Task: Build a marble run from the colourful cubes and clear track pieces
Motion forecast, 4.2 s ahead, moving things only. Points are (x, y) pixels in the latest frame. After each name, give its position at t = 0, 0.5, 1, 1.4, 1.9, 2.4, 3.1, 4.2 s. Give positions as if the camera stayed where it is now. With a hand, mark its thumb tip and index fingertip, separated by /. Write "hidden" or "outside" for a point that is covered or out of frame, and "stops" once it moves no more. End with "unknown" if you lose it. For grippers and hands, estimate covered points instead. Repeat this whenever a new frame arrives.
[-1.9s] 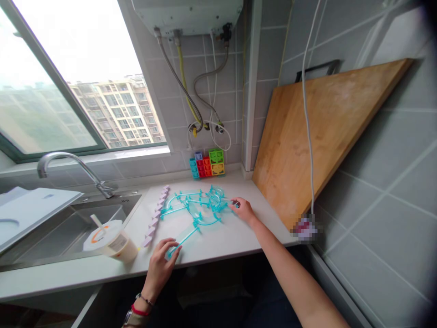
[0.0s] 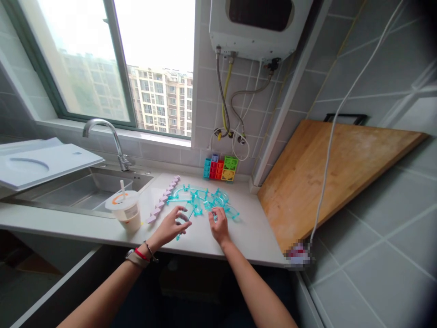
curved clear teal track: (212, 215) (213, 219) (217, 219) (231, 209) (242, 210) (237, 209) (234, 211) (219, 244)
curved clear teal track: (214, 200) (214, 200) (214, 200) (214, 200) (214, 200) (221, 200) (207, 197) (208, 241)
left hand: (192, 222)/(186, 213) (182, 205)/(190, 208) (179, 208)/(188, 209) (187, 212)/(188, 211) (184, 210)/(184, 205) (226, 208)/(222, 199) (209, 194)/(214, 192) (208, 260)/(210, 243)
right hand: (212, 214)/(210, 213) (215, 211)/(214, 215) (217, 211)/(218, 212) (229, 210)/(234, 205) (240, 210)/(244, 203) (236, 211)/(240, 200) (234, 212)/(237, 205) (222, 246)/(220, 229)

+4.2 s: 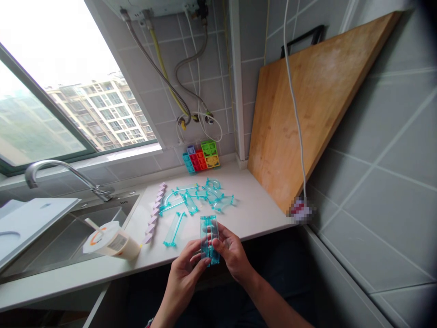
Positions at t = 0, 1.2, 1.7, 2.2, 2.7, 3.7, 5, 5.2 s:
curved clear teal track: (213, 240) (218, 239) (218, 238) (218, 239) (216, 235) (247, 177) stops
curved clear teal track: (205, 240) (211, 239) (211, 238) (210, 239) (206, 235) (245, 179) stops
left hand: (207, 260)/(206, 241) (213, 258)/(211, 238) (213, 257)/(211, 239) (214, 261)/(211, 241) (214, 256)/(210, 239) (210, 230)/(214, 233) (205, 196)/(206, 201) (191, 191)/(193, 194)
right hand: (214, 242)/(211, 224) (219, 234)/(217, 225) (218, 238)/(216, 226) (221, 241)/(215, 227) (222, 246)/(224, 221) (244, 176)/(245, 173) (220, 188)/(225, 191) (215, 197)/(218, 195)

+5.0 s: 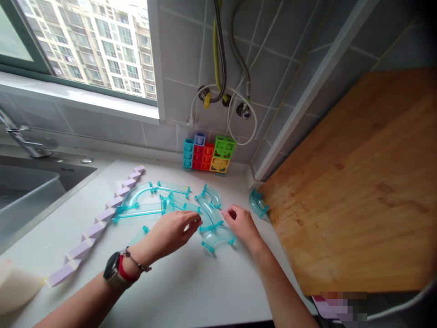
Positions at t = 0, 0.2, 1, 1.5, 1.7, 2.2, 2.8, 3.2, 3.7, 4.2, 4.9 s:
curved clear teal track: (137, 194) (137, 194) (137, 194) (137, 194) (137, 194) (142, 186) (141, 181) (143, 186) (146, 191) (154, 207) (188, 253)
curved clear teal track: (218, 239) (218, 239) (218, 239) (218, 239) (218, 239) (211, 245) (210, 245) (211, 240) (210, 242) (215, 233) (221, 231)
left hand: (200, 223)/(197, 230) (183, 211)/(183, 215) (147, 187)/(150, 202) (141, 181)/(148, 171) (144, 184)/(146, 176) (148, 189)/(148, 178) (150, 185)/(148, 178) (160, 192)/(144, 189) (156, 198)/(151, 192) (175, 207)/(169, 198) (200, 234)/(198, 220)
right hand: (223, 212)/(227, 219) (214, 228)/(219, 225) (224, 245)/(217, 236) (223, 247)/(218, 239) (220, 248)/(217, 243) (219, 246)/(215, 239) (219, 250)/(217, 247) (220, 249)/(220, 248) (219, 250)/(220, 249) (220, 244)/(222, 240) (229, 230)/(222, 228)

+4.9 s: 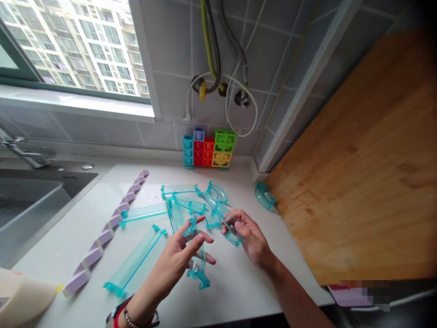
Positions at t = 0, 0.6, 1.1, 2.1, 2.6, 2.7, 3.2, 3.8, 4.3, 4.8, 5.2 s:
curved clear teal track: (197, 252) (190, 255) (188, 261) (196, 256) (197, 256) (197, 255) (197, 254) (196, 238) (197, 240) stops
curved clear teal track: (228, 228) (212, 233) (197, 259) (201, 253) (202, 253) (202, 252) (202, 251) (209, 235) (209, 237) stops
left hand: (207, 233)/(204, 218) (195, 232)/(206, 247) (196, 238)/(199, 228) (199, 235)/(199, 222) (200, 236)/(198, 224) (200, 236)/(199, 223) (199, 233)/(198, 225) (198, 243)/(199, 221) (199, 244)/(200, 219) (198, 246)/(199, 219) (200, 248)/(201, 221)
right hand: (237, 225)/(229, 224) (222, 238)/(215, 226) (217, 254)/(199, 252) (216, 253)/(202, 247) (216, 251)/(202, 246) (216, 251)/(201, 247) (218, 250)/(202, 242) (215, 244)/(212, 224) (216, 245)/(213, 226) stops

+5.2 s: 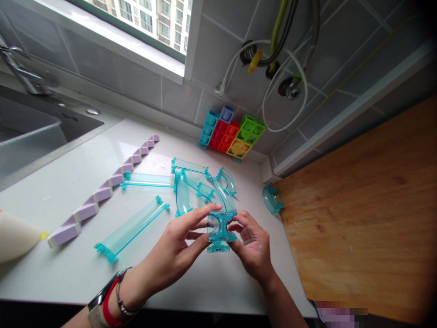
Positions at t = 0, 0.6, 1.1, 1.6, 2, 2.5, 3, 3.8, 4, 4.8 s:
curved clear teal track: (214, 229) (215, 229) (215, 228) (239, 218) (282, 234) (281, 239) (266, 225) (248, 222) (250, 220) (259, 197)
curved clear teal track: (227, 229) (228, 229) (227, 228) (249, 220) (290, 235) (289, 239) (273, 224) (255, 221) (256, 217) (264, 194)
left hand: (212, 235)/(219, 208) (212, 235)/(219, 209) (214, 234)/(218, 204) (217, 239)/(220, 207) (215, 254)/(220, 242) (211, 260)/(216, 245) (211, 257)/(217, 244) (211, 256)/(217, 244) (210, 256)/(217, 244) (211, 251)/(216, 243)
right hand: (228, 238)/(229, 218) (228, 239)/(229, 219) (227, 238)/(230, 218) (251, 222)/(253, 209) (290, 230)/(294, 225) (286, 232)/(296, 238) (282, 234)/(270, 220) (257, 219)/(261, 211) (251, 218)/(256, 209) (261, 194)/(263, 195)

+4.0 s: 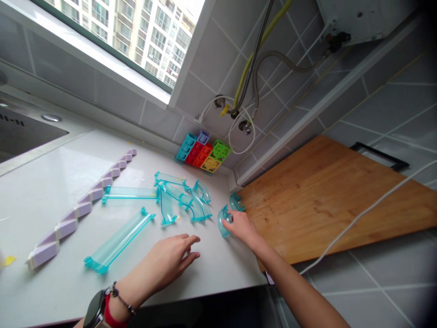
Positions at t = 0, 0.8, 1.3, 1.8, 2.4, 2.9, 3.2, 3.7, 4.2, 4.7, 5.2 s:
curved clear teal track: (222, 223) (227, 204) (227, 203) (227, 199) (232, 201) stops
curved clear teal track: (226, 220) (231, 202) (231, 200) (231, 196) (234, 200) stops
straight clear teal track: (130, 194) (130, 194) (130, 194) (130, 194) (130, 194) (130, 194) (130, 194) (140, 189) (142, 182) (128, 180) (137, 191)
left hand: (196, 252)/(200, 243) (197, 248)/(199, 243) (197, 248)/(199, 243) (197, 248)/(199, 243) (195, 247)/(197, 244) (194, 236)/(190, 238) (177, 191)/(172, 186) (139, 203)/(154, 172) (136, 191)/(157, 175) (128, 192)/(120, 183) (147, 203)/(132, 194)
right hand: (223, 221)/(226, 214) (229, 201)/(231, 202) (230, 199)/(230, 204) (227, 198)/(226, 203) (215, 195)/(212, 195) (214, 200)/(208, 202) (217, 198)/(211, 200) (222, 196)/(215, 198) (220, 197)/(214, 198) (219, 197)/(213, 198) (174, 237)/(170, 225)

